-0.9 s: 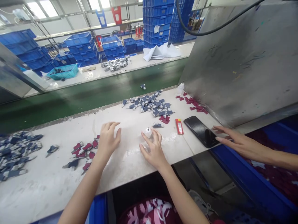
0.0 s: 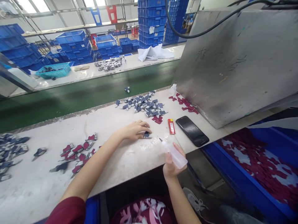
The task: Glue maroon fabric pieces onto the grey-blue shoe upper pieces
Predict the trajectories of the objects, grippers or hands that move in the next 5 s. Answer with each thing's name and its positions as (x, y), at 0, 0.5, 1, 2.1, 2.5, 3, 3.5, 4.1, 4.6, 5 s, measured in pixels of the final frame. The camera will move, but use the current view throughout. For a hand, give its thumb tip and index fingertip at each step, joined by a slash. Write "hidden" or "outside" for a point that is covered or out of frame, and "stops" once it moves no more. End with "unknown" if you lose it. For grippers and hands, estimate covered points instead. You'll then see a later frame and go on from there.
translucent plastic glue bottle: (176, 156) (153, 155) (149, 154) (155, 157) (147, 154) (147, 156) (154, 157) (146, 137) (140, 139) (140, 139)
grey-blue shoe upper piece: (146, 134) (132, 154) stops
left hand: (143, 137)/(152, 135) (134, 156)/(132, 153) stops
right hand: (166, 152)/(172, 145) (148, 153)/(148, 150) (145, 153)/(145, 151) (151, 153)/(151, 152) (143, 153)/(144, 151) (142, 153)/(143, 153) (150, 153)/(151, 154) (142, 141)/(148, 131) (158, 123)/(158, 122) (160, 122)/(158, 119)

